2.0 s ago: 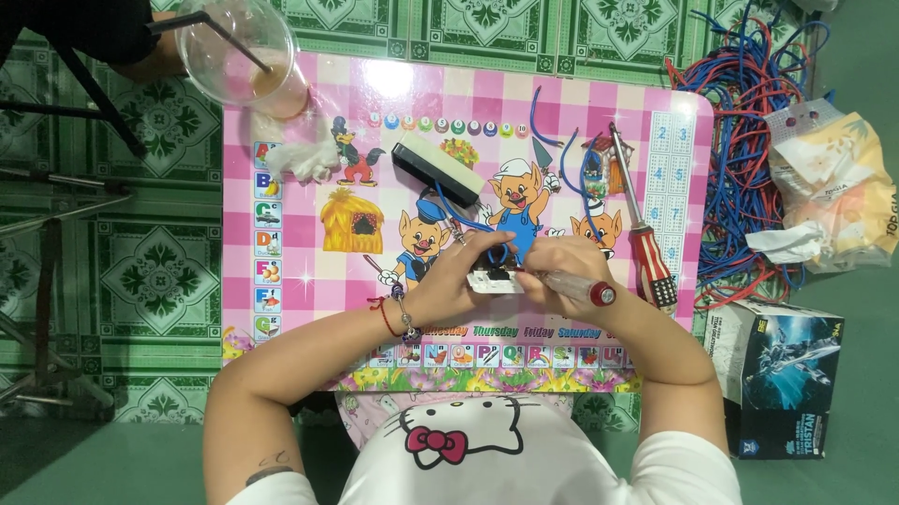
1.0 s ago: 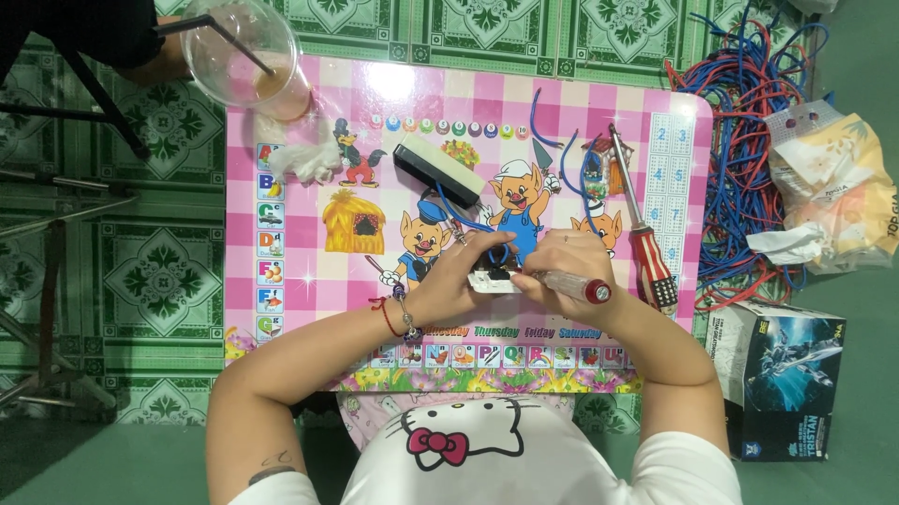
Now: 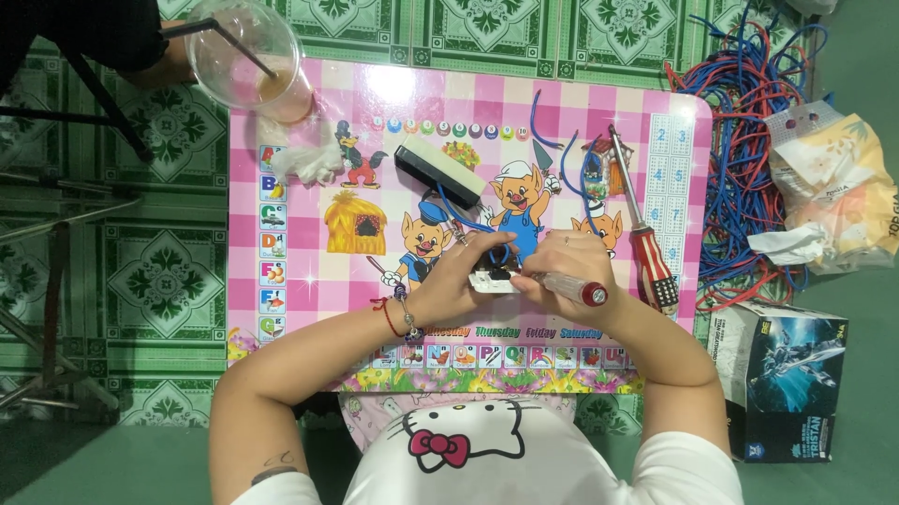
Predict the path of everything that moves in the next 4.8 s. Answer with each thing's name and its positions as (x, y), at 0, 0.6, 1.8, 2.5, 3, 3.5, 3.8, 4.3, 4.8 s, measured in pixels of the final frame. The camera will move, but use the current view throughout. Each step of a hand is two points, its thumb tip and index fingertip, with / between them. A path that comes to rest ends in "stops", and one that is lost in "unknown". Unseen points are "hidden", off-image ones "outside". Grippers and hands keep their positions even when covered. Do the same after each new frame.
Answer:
clear tester screwdriver with red cap: (559, 283) (559, 285) (559, 286) (549, 253) (568, 194) (567, 179) (562, 185) (562, 185) (532, 267)
right hand: (509, 279)/(522, 281) (511, 280)/(522, 281) (508, 287)/(521, 282) (550, 247)/(529, 246) (552, 202)/(547, 189) (583, 191)/(569, 178) (571, 200)/(569, 186) (568, 200)/(568, 191) (529, 275)/(512, 271)

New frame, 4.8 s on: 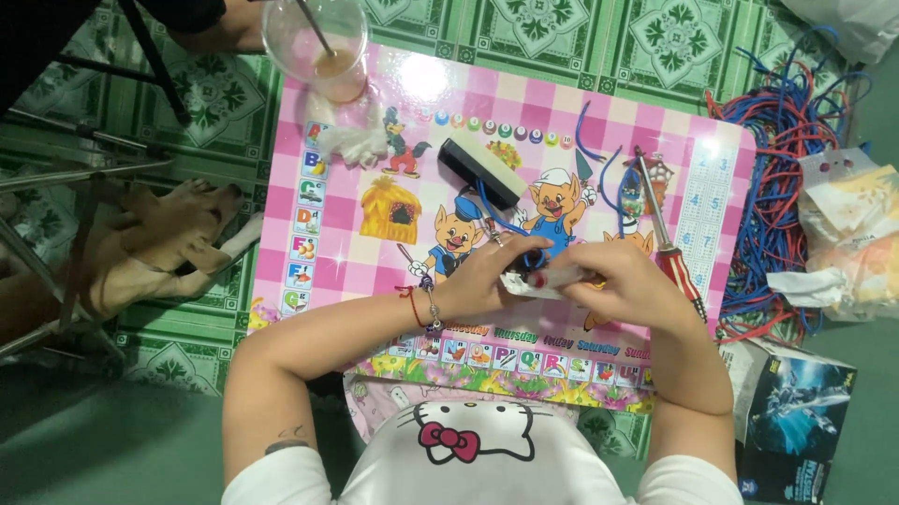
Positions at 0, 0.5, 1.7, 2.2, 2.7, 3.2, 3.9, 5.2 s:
clear tester screwdriver with red cap: (565, 275) (552, 274) (542, 292) (538, 287) (546, 285) (549, 283) (547, 280) (592, 242)
left hand: (540, 298)/(550, 244) (540, 304)/(548, 248) (535, 294)/(544, 245) (534, 298)/(542, 245) (536, 300)/(543, 244) (538, 301)/(545, 243) (537, 303)/(543, 246) (537, 283)/(543, 224)
right hand: (560, 283)/(544, 276) (542, 277)/(539, 278) (544, 270)/(542, 269) (538, 270)/(533, 276) (538, 279)/(534, 275) (541, 280)/(538, 273) (538, 278)/(534, 275) (578, 279)/(570, 243)

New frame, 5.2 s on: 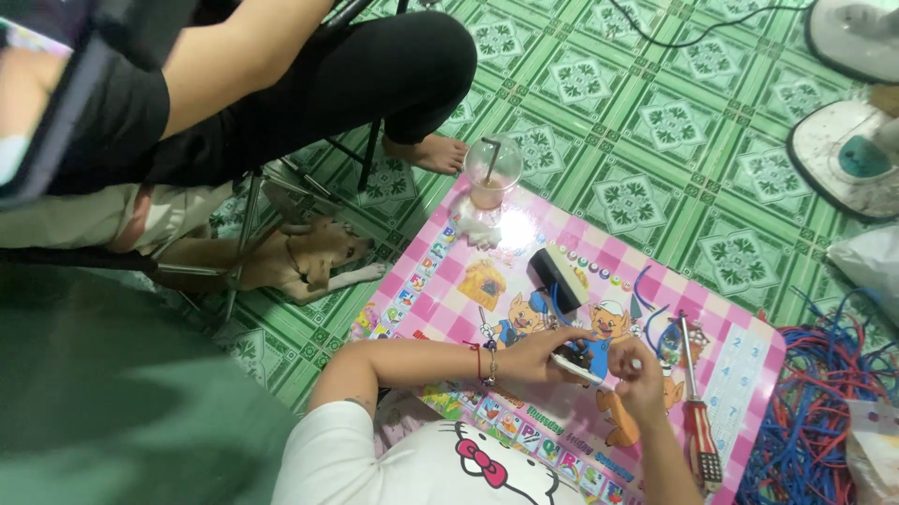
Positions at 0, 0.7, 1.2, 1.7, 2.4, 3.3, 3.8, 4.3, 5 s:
white and black electrical socket with blue wires: (577, 363) (577, 365) (580, 363) (580, 372) (578, 363) (571, 373) (573, 376) stops
clear tester screwdriver with red cap: (634, 368) (605, 406) (614, 404) (613, 408) (611, 415) hidden hidden (814, 489) (710, 441)
left hand: (580, 383)/(597, 340) (330, 352)/(294, 315) unknown
right hand: (616, 390)/(614, 366) (581, 382)/(596, 384) (588, 379)/(606, 382) (581, 384)/(598, 388) (584, 383)/(596, 386) unknown

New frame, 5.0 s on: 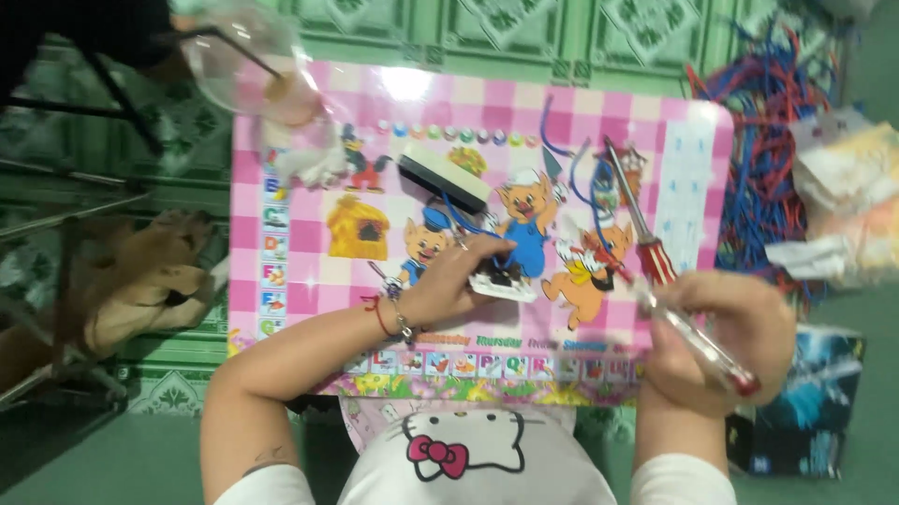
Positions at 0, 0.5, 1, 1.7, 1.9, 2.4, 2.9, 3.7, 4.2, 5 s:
clear tester screwdriver with red cap: (674, 323) (590, 303) (579, 296) (563, 296) (559, 299) (553, 297) (556, 298) (558, 295) (557, 306) (569, 296)
left hand: (506, 287)/(512, 248) (502, 293)/(509, 249) (496, 284)/(501, 250) (496, 284)/(503, 251) (497, 284)/(505, 253) (492, 280)/(506, 253) stops
right hand: (658, 320)/(679, 295) (568, 306)/(568, 295) (555, 295)/(561, 288) (537, 297)/(548, 284) (531, 300)/(538, 289) (529, 311)/(556, 292) (541, 319)/(551, 302) (553, 305)/(567, 293) (555, 327)/(569, 303) (571, 302)/(587, 293)

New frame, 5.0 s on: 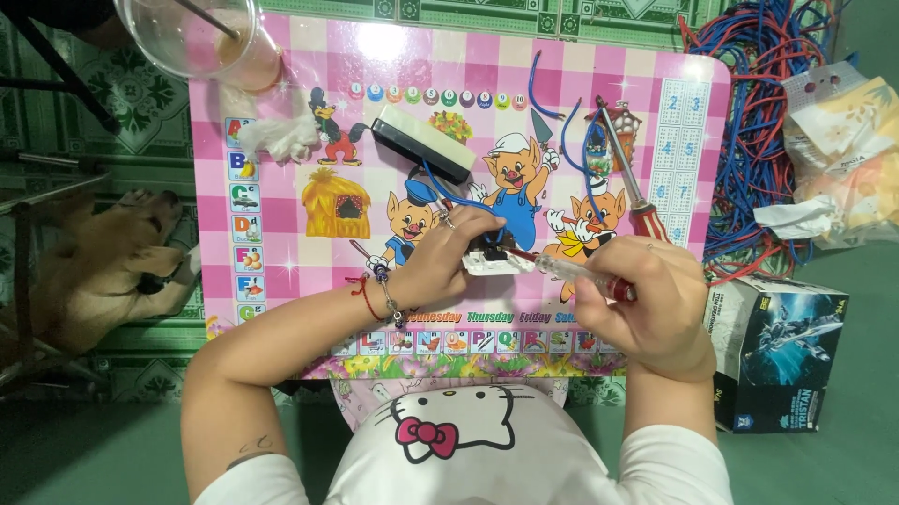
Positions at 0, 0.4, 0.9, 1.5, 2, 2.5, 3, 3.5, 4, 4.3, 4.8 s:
clear tester screwdriver with red cap: (569, 271) (570, 274) (565, 275) (575, 282) (572, 279) (572, 286) (562, 286) (656, 250) (635, 208) (626, 191) (616, 170)
right hand: (572, 276)/(589, 266) (574, 277)/(589, 269) (550, 277)/(580, 280) (556, 288)/(594, 297) (556, 277)/(597, 282) (558, 290)/(608, 316) (546, 288)/(589, 314) (632, 232)/(657, 282) (517, 248)/(517, 257) (517, 250)/(512, 250) (561, 176)/(553, 162)

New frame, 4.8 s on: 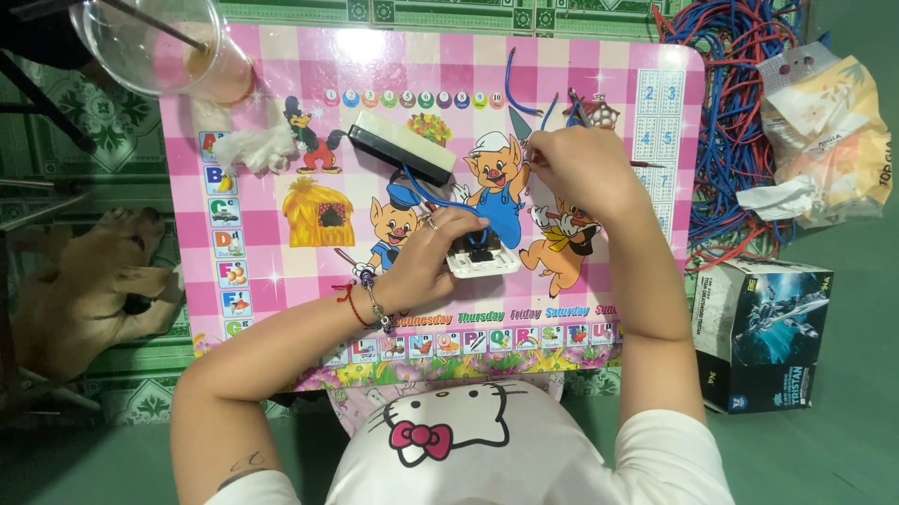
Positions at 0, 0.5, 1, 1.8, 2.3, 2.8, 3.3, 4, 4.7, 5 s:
clear tester screwdriver with red cap: (597, 161) (606, 153) (592, 158) (553, 176) (534, 235) (525, 236) (536, 249) stops
left hand: (475, 259)/(484, 226) (462, 257)/(488, 227) (461, 257)/(488, 226) (468, 256)/(488, 225) (467, 258)/(489, 226) (460, 262)/(489, 225) (457, 262)/(490, 227) (457, 261)/(489, 225) (462, 259)/(490, 226) (467, 260)/(490, 226)
right hand: (543, 170)/(534, 157) (555, 159)/(550, 142) (557, 155)/(546, 144) (531, 177)/(524, 168) (490, 252)/(487, 250) (489, 252)/(483, 251) (493, 252)/(493, 250) (484, 250)/(485, 253) stops

